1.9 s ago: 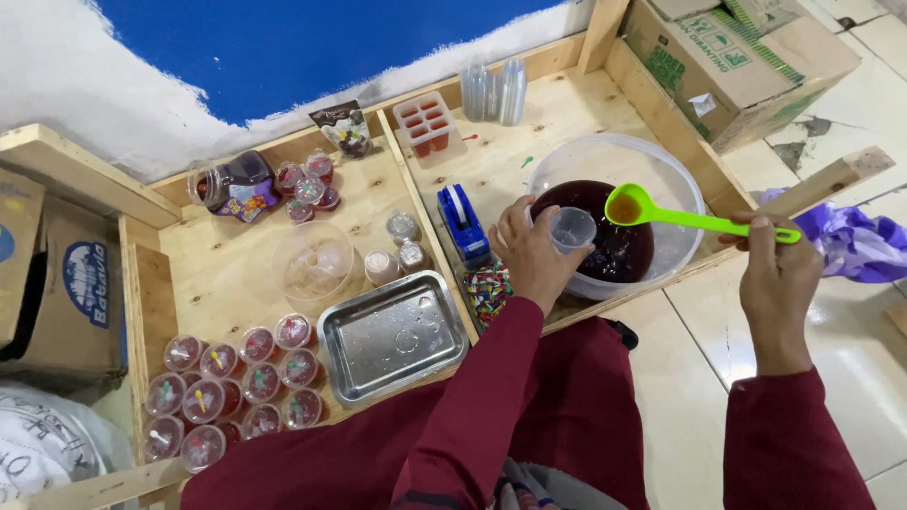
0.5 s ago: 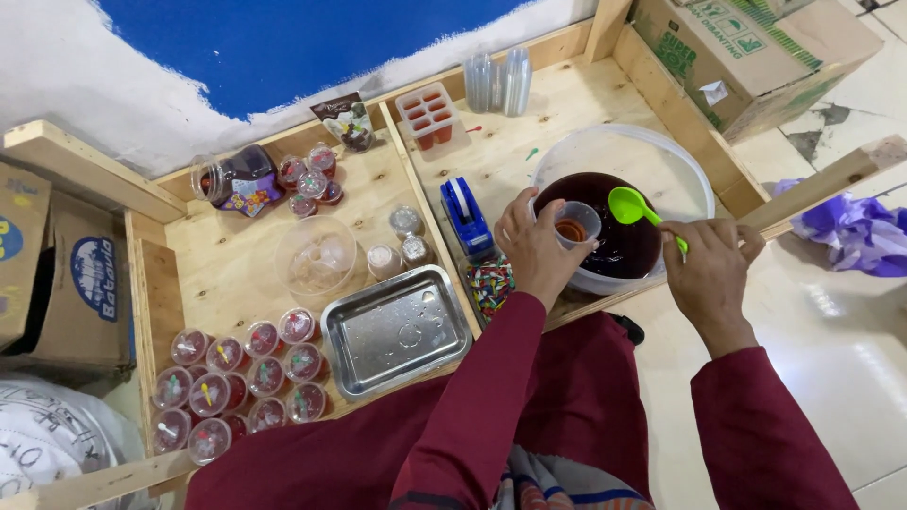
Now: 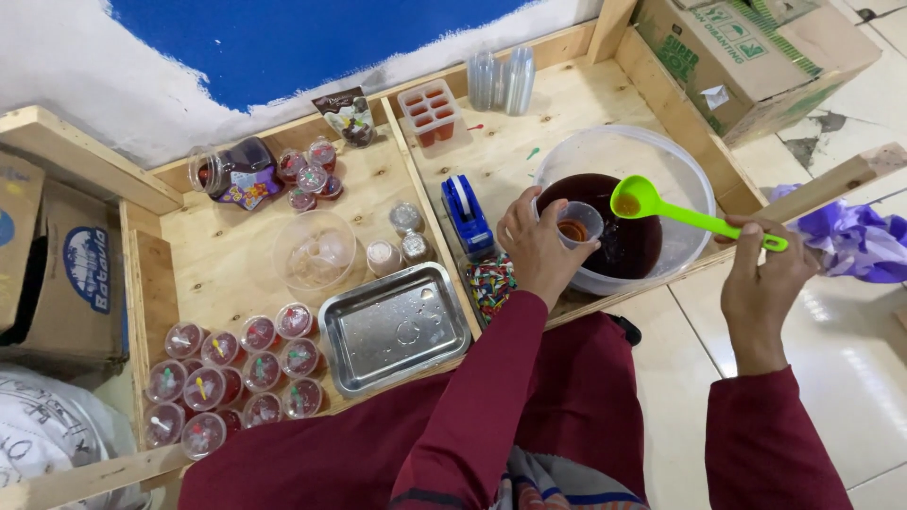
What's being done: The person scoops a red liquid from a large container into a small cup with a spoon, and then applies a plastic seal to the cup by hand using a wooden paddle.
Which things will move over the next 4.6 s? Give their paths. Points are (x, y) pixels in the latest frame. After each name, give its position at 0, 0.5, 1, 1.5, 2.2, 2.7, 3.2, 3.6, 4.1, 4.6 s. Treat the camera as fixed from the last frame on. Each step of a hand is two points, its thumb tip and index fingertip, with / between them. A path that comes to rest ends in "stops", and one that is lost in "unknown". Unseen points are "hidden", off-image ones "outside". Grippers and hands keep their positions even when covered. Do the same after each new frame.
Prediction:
green plastic ladle: (683, 215) (651, 224) (662, 213) (645, 228) (670, 215) (626, 232) (642, 218) (658, 221) (665, 217) (623, 236)
right hand: (755, 223)/(727, 221) (726, 267)/(698, 262) (708, 261)/(690, 261) (674, 235)/(667, 235) (757, 247)/(727, 240) (671, 298)/(659, 294) (669, 234)/(661, 236) (716, 228)/(691, 228) (749, 253)/(717, 246) (667, 302)/(656, 298)

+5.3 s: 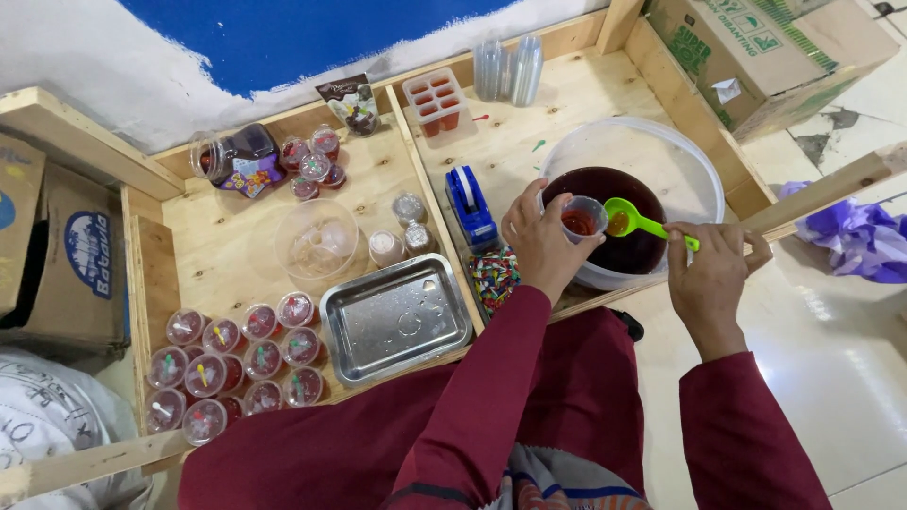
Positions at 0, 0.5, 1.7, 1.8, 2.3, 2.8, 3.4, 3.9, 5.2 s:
green plastic ladle: (645, 224) (687, 210) (646, 220) (644, 224) (688, 213) (646, 224) (653, 215) (654, 226) (656, 215)
right hand: (675, 229)/(669, 229) (777, 238)/(743, 232) (675, 235)/(667, 236) (671, 236)/(666, 237) (772, 238)/(742, 229) (714, 279)/(689, 278) (687, 244)/(679, 246) (701, 232)/(683, 235) (707, 270)/(686, 271)

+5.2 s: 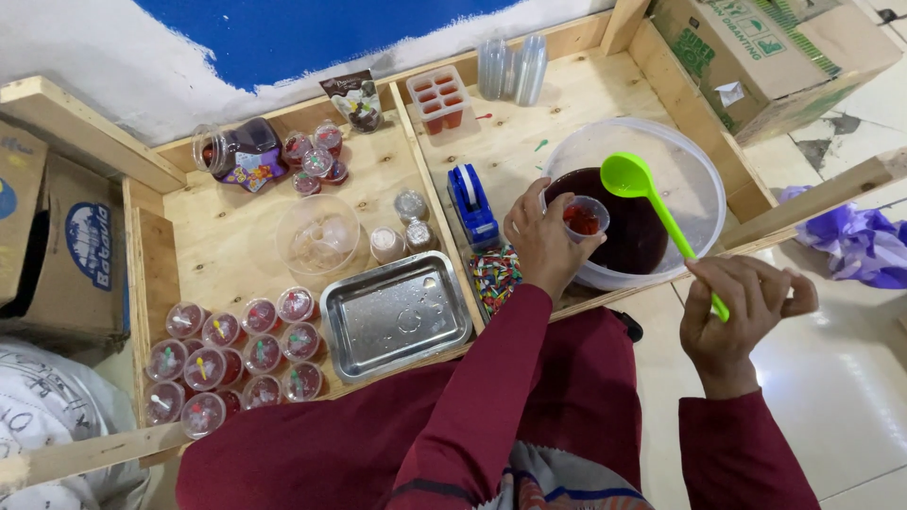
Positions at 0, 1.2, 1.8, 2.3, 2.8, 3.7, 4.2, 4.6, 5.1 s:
green plastic ladle: (662, 214) (673, 216) (647, 224) (647, 225) (685, 215) (636, 230) (646, 221) (660, 225) (668, 216)
right hand: (712, 270)/(691, 270) (759, 258)/(728, 251) (695, 302)/(683, 292) (675, 240)/(667, 241) (763, 243)/(736, 234) (678, 314)/(668, 301) (676, 240)/(668, 242) (715, 235)/(694, 235) (759, 260)/(728, 251)

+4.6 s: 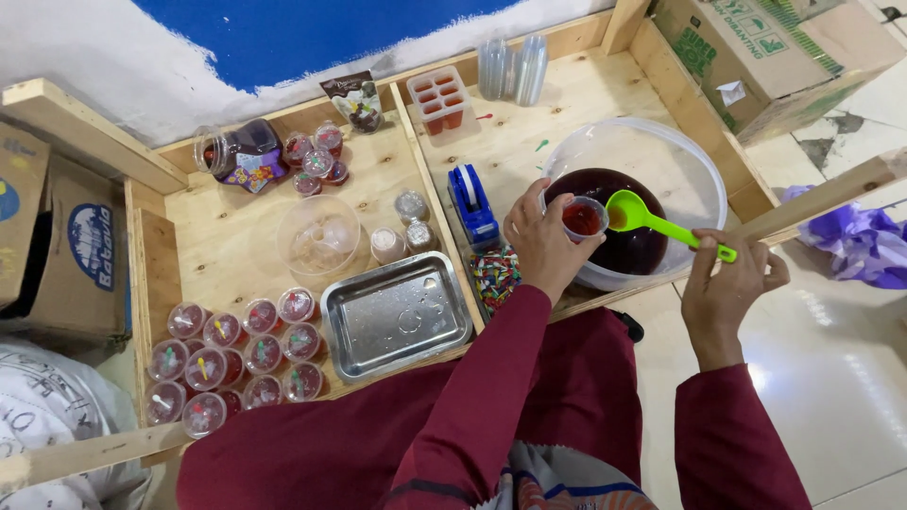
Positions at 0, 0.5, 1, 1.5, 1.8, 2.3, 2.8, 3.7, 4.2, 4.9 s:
green plastic ladle: (659, 225) (667, 216) (634, 229) (677, 213) (648, 225) (664, 227) (683, 218) (531, 264) (458, 309) (456, 308)
small clear plastic cup: (582, 218) (582, 218) (584, 215) (581, 209) (576, 215) (576, 217) (584, 213) (454, 266) (402, 315) (418, 309)
left hand: (603, 238)/(574, 204) (604, 236)/(573, 202) (606, 234)/(574, 197) (606, 226)/(572, 191) (600, 232)/(570, 199) (599, 234)/(569, 199) (608, 232)/(578, 196) (472, 285)/(433, 251) (415, 326)/(381, 302) (426, 325)/(398, 295)
right hand: (714, 235)/(693, 236) (758, 261)/(727, 251) (667, 312)/(660, 299) (744, 291)/(720, 279) (684, 242)/(676, 242) (723, 242)/(703, 237) (775, 276)/(741, 267) (614, 311)/(596, 300) (483, 329)/(478, 325) (465, 363)/(469, 337)

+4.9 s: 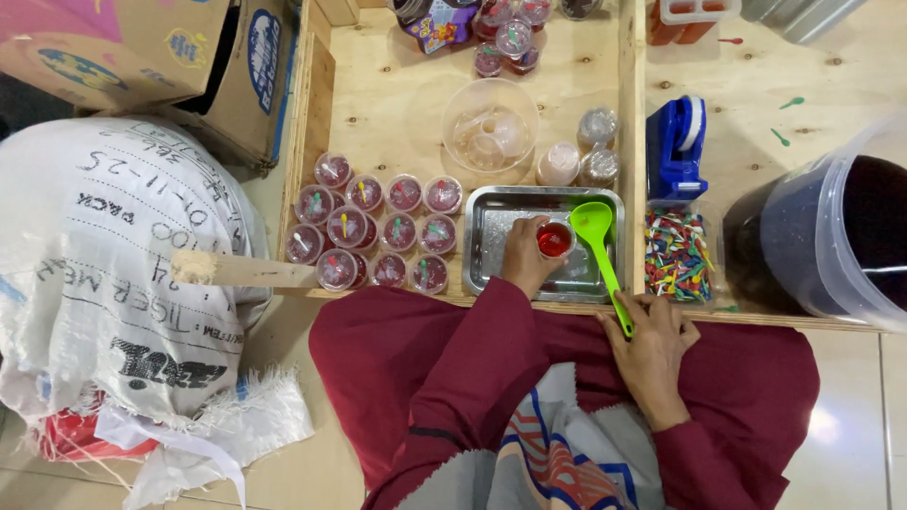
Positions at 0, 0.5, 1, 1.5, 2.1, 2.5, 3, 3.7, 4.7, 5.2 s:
green plastic ladle: (602, 258) (584, 223) stops
clear round plastic lid: hidden hidden hidden hidden (494, 140) (521, 202) (547, 242) stops
left hand: (563, 263)/(546, 220) (512, 231)/(505, 191) (443, 167)/(451, 160) (419, 154)/(435, 153) (444, 166)/(437, 152) (503, 204)/(501, 193) (543, 252)/(538, 240) (541, 239)/(537, 230) (541, 243)/(543, 223) (534, 238)/(540, 217)
right hand: (601, 321)/(617, 296) (614, 268)/(620, 248) (514, 169)/(510, 151) (490, 153)/(486, 135) (504, 136)/(512, 125) (535, 204)/(544, 187) (546, 280)/(551, 231) (554, 267)/(561, 222) (550, 272)/(556, 223) (539, 269)/(563, 230)

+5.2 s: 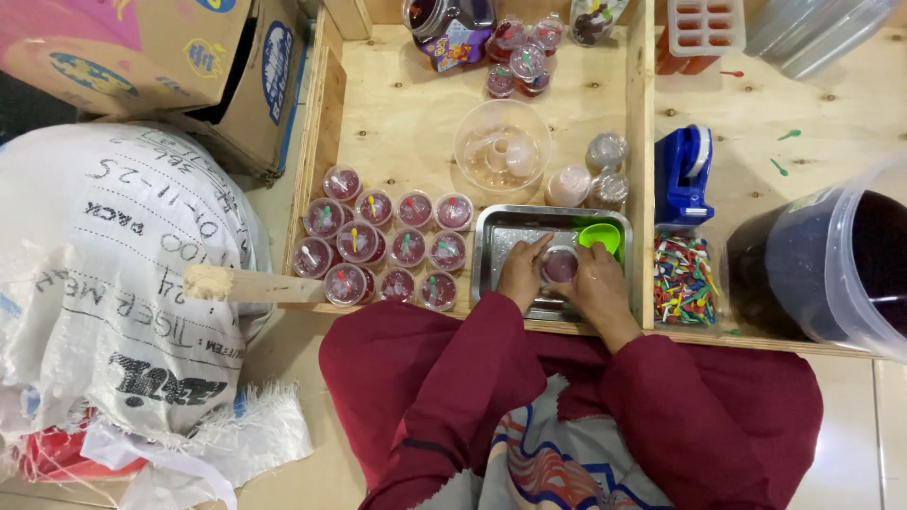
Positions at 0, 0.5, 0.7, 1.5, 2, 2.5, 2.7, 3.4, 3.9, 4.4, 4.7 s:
left hand: (545, 255)/(553, 234) (564, 286)/(554, 246) (566, 286)/(554, 247) (554, 282)/(558, 245) (546, 253)/(545, 251) (544, 255)/(547, 242) (553, 281)/(546, 247) (556, 293)/(555, 255) (551, 279)/(562, 245) (560, 292)/(553, 252) (555, 295)/(554, 253)
right hand: (550, 286)/(576, 248) (565, 293)/(559, 247) (568, 291)/(561, 250) (558, 291)/(574, 255) (552, 295)/(572, 258) (550, 296)/(579, 258) (572, 297)/(564, 247) (567, 295)/(568, 257) (559, 296)/(577, 258) (572, 291)/(563, 253) (571, 291)/(568, 258)

